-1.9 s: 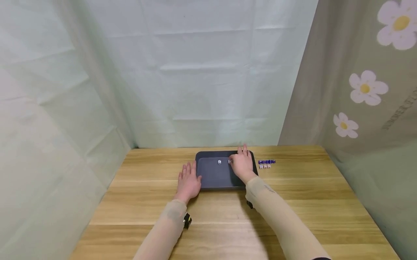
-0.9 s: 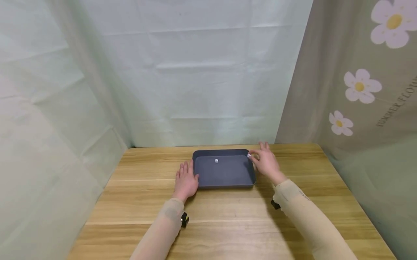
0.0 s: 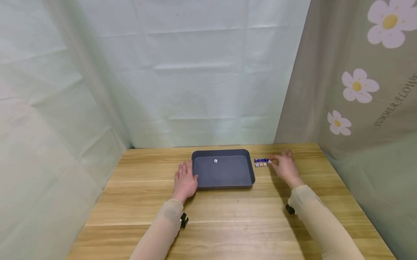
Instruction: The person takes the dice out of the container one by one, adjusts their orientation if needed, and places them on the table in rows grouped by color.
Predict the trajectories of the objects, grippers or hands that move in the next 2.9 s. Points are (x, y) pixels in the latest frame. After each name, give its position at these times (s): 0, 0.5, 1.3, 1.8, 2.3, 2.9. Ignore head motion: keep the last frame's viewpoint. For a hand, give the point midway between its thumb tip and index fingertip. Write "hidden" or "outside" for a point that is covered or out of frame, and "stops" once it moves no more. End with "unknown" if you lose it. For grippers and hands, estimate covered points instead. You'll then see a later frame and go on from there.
right hand: (264, 161) (263, 164) (263, 164) (263, 163) (259, 158) (241, 157)

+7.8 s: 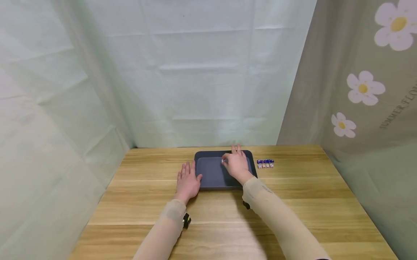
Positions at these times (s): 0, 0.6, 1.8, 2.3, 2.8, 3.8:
white die: (223, 161) (231, 162) (263, 159) (275, 163) stops
right hand: (215, 162) (224, 162) (257, 159) (269, 163) stops

